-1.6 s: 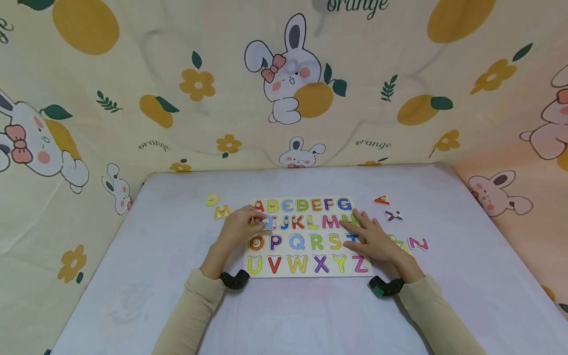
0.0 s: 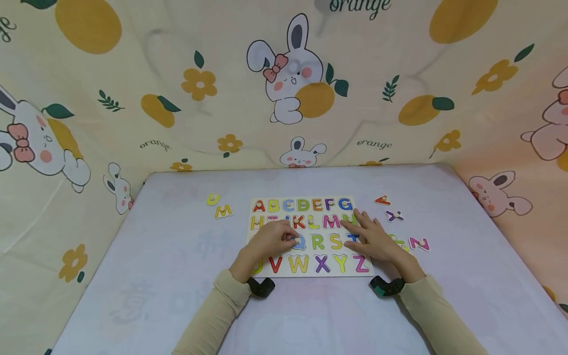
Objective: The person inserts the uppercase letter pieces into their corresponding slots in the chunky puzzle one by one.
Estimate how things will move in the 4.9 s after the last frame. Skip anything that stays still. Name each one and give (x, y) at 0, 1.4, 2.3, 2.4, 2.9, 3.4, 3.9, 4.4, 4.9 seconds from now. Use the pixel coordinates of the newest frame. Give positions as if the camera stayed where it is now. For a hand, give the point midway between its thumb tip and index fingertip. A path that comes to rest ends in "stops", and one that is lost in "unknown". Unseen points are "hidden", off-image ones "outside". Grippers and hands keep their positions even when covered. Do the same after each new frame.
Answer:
green letter R piece: (397, 242) (397, 242) (397, 242) (392, 241) (390, 240) (369, 237) (337, 240) (321, 240) (316, 241)
left hand: (303, 241) (293, 236) (279, 237) stops
right hand: (347, 233) (369, 225) (397, 236) (397, 238) (397, 238) (376, 234) (345, 235) (328, 236) (322, 239)

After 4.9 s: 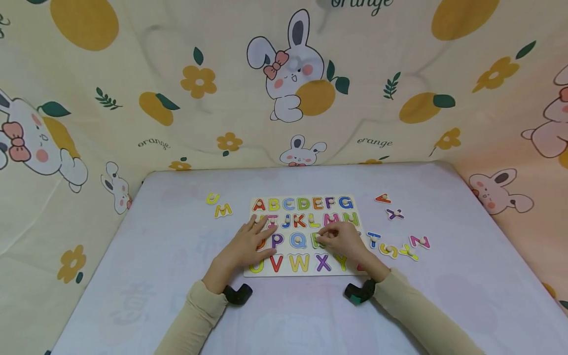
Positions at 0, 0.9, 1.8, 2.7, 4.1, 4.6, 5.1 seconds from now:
yellow letter S piece: (389, 249) (389, 249) (389, 249) (389, 249) (379, 245) (357, 242) (337, 240)
right hand: (323, 237) (322, 238) (325, 240) (386, 239) (385, 245) (364, 242) (343, 240)

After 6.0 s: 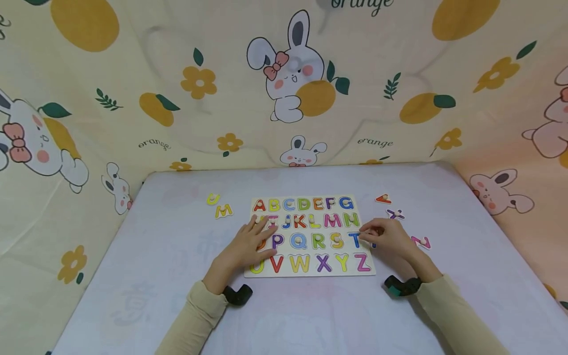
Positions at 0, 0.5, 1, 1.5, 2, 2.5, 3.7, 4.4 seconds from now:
blue letter T piece: (374, 245) (373, 240) (372, 238) (355, 239) stops
right hand: (366, 235) (378, 237) (378, 237) (363, 239) (360, 239) (361, 239) (353, 232) (350, 228)

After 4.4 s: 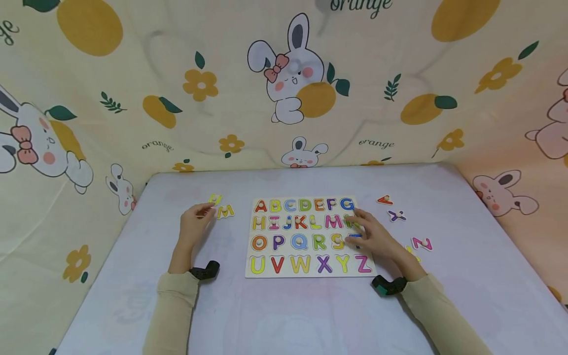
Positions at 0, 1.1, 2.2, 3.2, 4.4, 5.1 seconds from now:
yellow letter U piece: (215, 199) (216, 199) (226, 210) (255, 246) (257, 262) (257, 264)
left hand: (221, 207) (219, 199) (228, 208) (257, 246) (261, 263) (260, 267)

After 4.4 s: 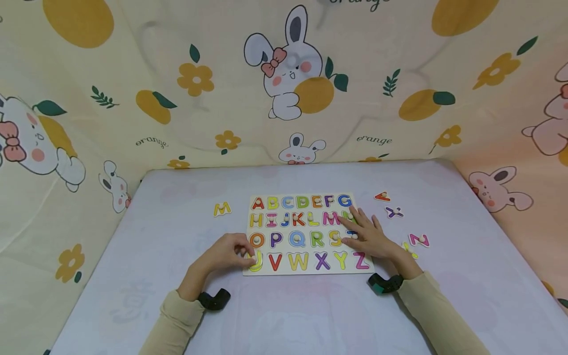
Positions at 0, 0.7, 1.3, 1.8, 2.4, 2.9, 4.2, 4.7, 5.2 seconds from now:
red letter V piece: (382, 196) (382, 196) (382, 196) (382, 196) (382, 196) (382, 196) (381, 196) (378, 198) (358, 208)
left hand: (259, 261) (257, 265) (256, 264) (258, 261) (270, 238) (274, 236) (278, 235) unknown

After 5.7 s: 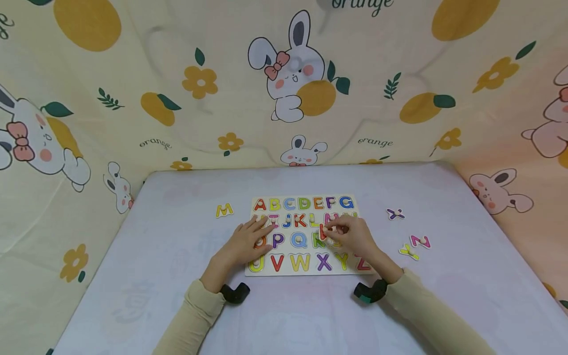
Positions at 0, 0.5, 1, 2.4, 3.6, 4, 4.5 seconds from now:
red letter V piece: (324, 233) (292, 253) (278, 263) stops
right hand: (330, 231) (298, 250) (283, 260) (296, 256) (359, 218) (359, 218) (354, 222)

